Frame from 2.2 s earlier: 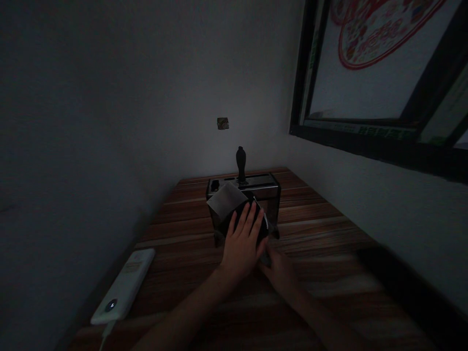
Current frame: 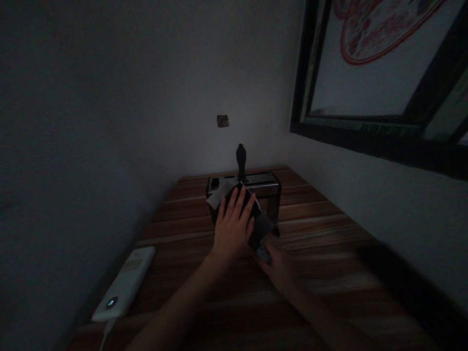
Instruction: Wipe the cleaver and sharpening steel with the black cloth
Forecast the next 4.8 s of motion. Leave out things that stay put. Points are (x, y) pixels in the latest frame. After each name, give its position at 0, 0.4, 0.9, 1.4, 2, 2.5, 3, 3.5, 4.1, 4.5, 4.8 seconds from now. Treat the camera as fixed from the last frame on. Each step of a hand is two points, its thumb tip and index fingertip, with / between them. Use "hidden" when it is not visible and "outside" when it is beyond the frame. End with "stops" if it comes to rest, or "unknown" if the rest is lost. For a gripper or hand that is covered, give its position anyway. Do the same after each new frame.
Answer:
black cloth: (240, 205) (260, 227) (259, 227) (237, 205) (225, 195) (241, 210) (249, 219) (258, 227) (225, 196) (221, 195) (218, 194)
left hand: (252, 217)/(255, 195) (274, 246)/(281, 226) (274, 246)/(281, 226) (249, 219)/(256, 198) (237, 207)/(243, 187) (254, 226)/(261, 205) unknown
right hand: (256, 254)/(257, 244) (265, 259)/(260, 256) (264, 258)/(260, 256) (256, 254)/(257, 244) (255, 255)/(257, 244) (256, 255)/(256, 246) (265, 256)/(259, 256) (264, 258)/(261, 258) (256, 254)/(257, 245) stops

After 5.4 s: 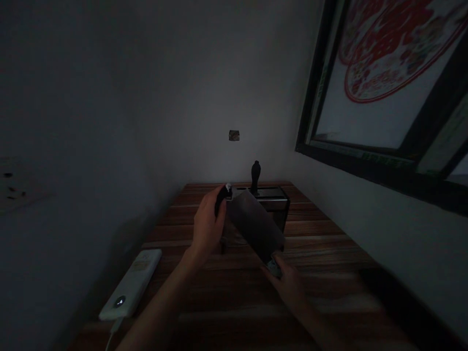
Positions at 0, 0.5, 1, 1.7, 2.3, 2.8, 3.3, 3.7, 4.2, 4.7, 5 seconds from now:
steel cleaver: (256, 225) (300, 201) (315, 158) (291, 146) (276, 157) (274, 162) (270, 178) (263, 208) (263, 215) stops
black cloth: (222, 199) (240, 208) (276, 271) (285, 294) stops
left hand: (223, 201)/(225, 186) (240, 216)/(245, 197) (289, 283)/(298, 273) (309, 328)/(311, 303) stops
right hand: (264, 265)/(266, 256) (297, 241)/(300, 238) (341, 190)/(347, 183) (336, 115)/(336, 114) (291, 117)/(296, 122) (288, 125)/(295, 129) (282, 150)/(283, 153) (275, 171)/(276, 173) (274, 181)/(274, 183) (272, 181)/(272, 186) (273, 177)/(269, 182)

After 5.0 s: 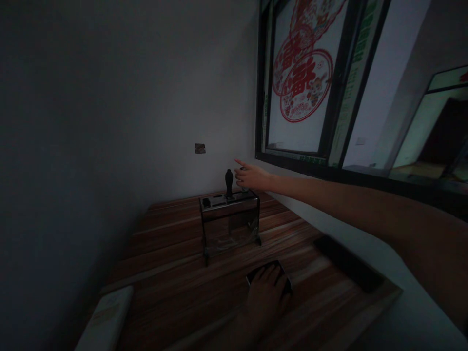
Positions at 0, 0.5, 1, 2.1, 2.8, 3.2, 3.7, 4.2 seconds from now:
steel cleaver: (238, 218) (238, 218) (238, 218) (238, 218) (238, 218) (238, 218) (246, 210) (278, 203)
black cloth: (270, 277) (273, 277) (275, 273) (295, 259) stops
knife holder rack: (230, 224) (230, 224) (230, 224) (230, 224) (230, 224) (232, 221) (239, 216) (273, 211)
left hand: (291, 295)/(289, 278) (281, 292)/(287, 280) (284, 290)/(293, 272) (308, 271)/(308, 250) (212, 226)/(201, 211) (211, 226)/(206, 211) (222, 221)/(215, 206) (258, 214)/(248, 199)
right hand: (244, 181)/(241, 186) (280, 201)/(275, 198) (291, 227)/(287, 227) (292, 228)/(288, 228) (264, 215)/(262, 199) (260, 215)/(250, 201) (264, 207)/(256, 196) (293, 200)/(288, 195)

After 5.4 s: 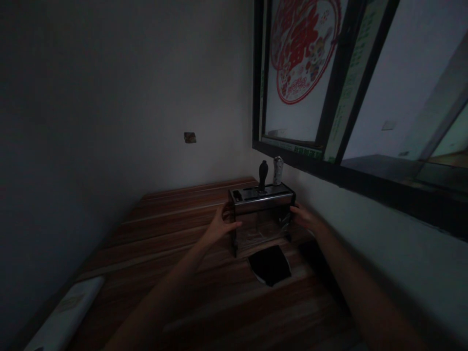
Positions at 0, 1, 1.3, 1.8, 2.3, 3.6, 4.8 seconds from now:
steel cleaver: (272, 210) (272, 220) stops
left hand: (240, 222)/(230, 201) (203, 261)/(213, 256) (200, 266)/(213, 261) (204, 267)/(215, 266) (206, 266)/(213, 272) stops
right hand: (288, 209)/(285, 202) (201, 270)/(200, 284) (195, 274)/(194, 284) (201, 273)/(194, 277) (203, 270)/(196, 276) (205, 269)/(198, 271) (204, 270)/(198, 272)

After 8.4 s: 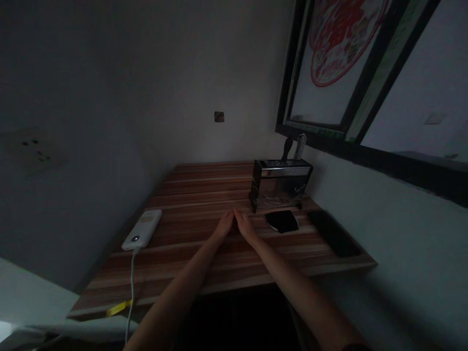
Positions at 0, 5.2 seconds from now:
right hand: (235, 209)/(228, 214) (306, 251)/(299, 249)

